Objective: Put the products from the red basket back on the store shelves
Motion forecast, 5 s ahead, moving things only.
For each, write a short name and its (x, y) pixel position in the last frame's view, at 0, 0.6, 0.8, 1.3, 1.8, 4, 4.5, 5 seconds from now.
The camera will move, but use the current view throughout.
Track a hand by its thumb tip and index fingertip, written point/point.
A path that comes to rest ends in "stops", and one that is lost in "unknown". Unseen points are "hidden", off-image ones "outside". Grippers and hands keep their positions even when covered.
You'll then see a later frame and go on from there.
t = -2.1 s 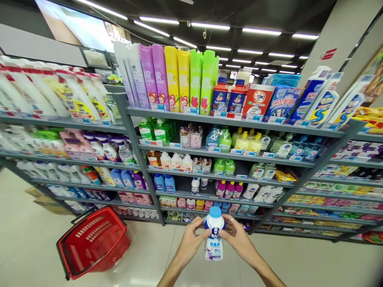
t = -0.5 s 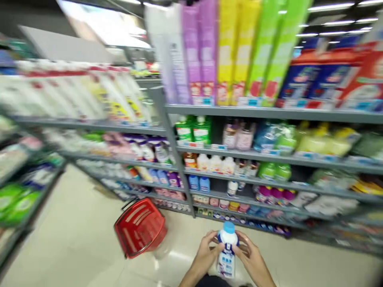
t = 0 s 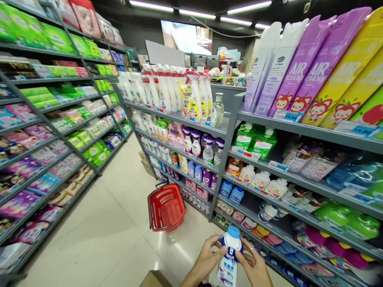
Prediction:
white and navy bottle with light blue cap: (229, 256) (239, 270) (247, 273) (250, 274) (231, 261) hidden (205, 221) outside
left hand: (229, 250)/(229, 239) (239, 261)/(238, 252) (249, 265)/(248, 256) (251, 264)/(250, 254) (231, 252)/(232, 246) (170, 159)/(167, 156) unknown
right hand: (239, 251)/(239, 240) (247, 265)/(246, 252) (257, 269)/(258, 257) (259, 271)/(262, 261) (239, 254)/(241, 246) unknown

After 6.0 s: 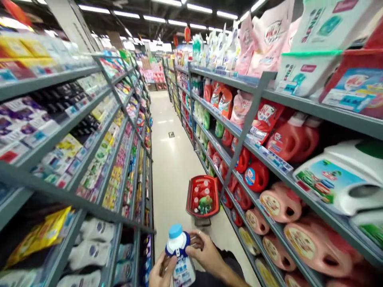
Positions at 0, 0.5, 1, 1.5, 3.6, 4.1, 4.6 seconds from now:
white and navy bottle with light blue cap: (180, 257) (180, 193) (144, 194) (146, 221) hidden hidden hidden
left hand: (179, 255)/(177, 249) (177, 191)/(177, 192) (142, 191)/(143, 196) (139, 220)/(136, 229) unknown
right hand: (185, 250)/(187, 235) (184, 187)/(182, 185) (158, 177)/(157, 182) (149, 200)/(146, 210) unknown

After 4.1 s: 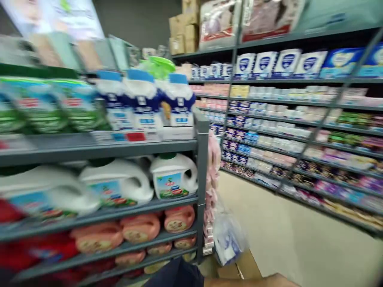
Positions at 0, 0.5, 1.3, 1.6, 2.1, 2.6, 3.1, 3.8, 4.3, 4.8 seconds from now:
white and navy bottle with light blue cap: outside outside outside (26, 76) (75, 102) (72, 104) (44, 96) (44, 96) hidden hidden

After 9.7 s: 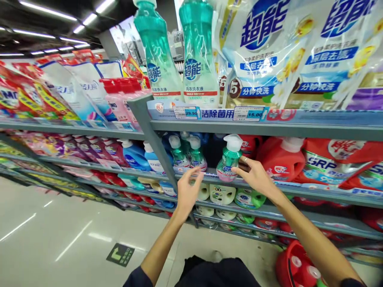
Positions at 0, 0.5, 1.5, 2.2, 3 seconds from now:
green and pink pump bottle: (229, 160) (212, 151) (214, 157) stops
left hand: (203, 173)/(201, 168) (186, 166)/(187, 161) (197, 164)/(193, 157) (198, 164)/(192, 157) (184, 173)/(186, 172)
right hand: (232, 169)/(230, 161) (211, 153)/(214, 147) (213, 162)/(215, 157) (213, 166)/(214, 158) (199, 175)/(200, 174)

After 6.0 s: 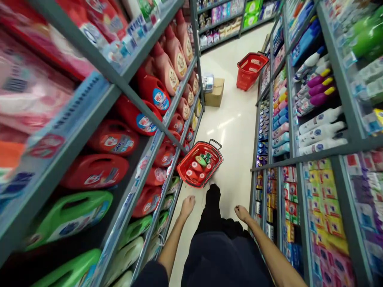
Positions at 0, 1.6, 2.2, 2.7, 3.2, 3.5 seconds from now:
coral red detergent jug with white cap: (204, 173) (211, 152) (240, 97) (223, 28) hidden hidden
left hand: (196, 199)/(196, 201) (213, 160)/(210, 159) (228, 115)/(219, 119) (229, 100)/(181, 81) unknown
right hand: (233, 211)/(235, 212) (234, 187)/(238, 180) (232, 130)/(223, 122) (216, 100)/(216, 92) (127, 109)/(102, 95) (26, 92)/(56, 147)

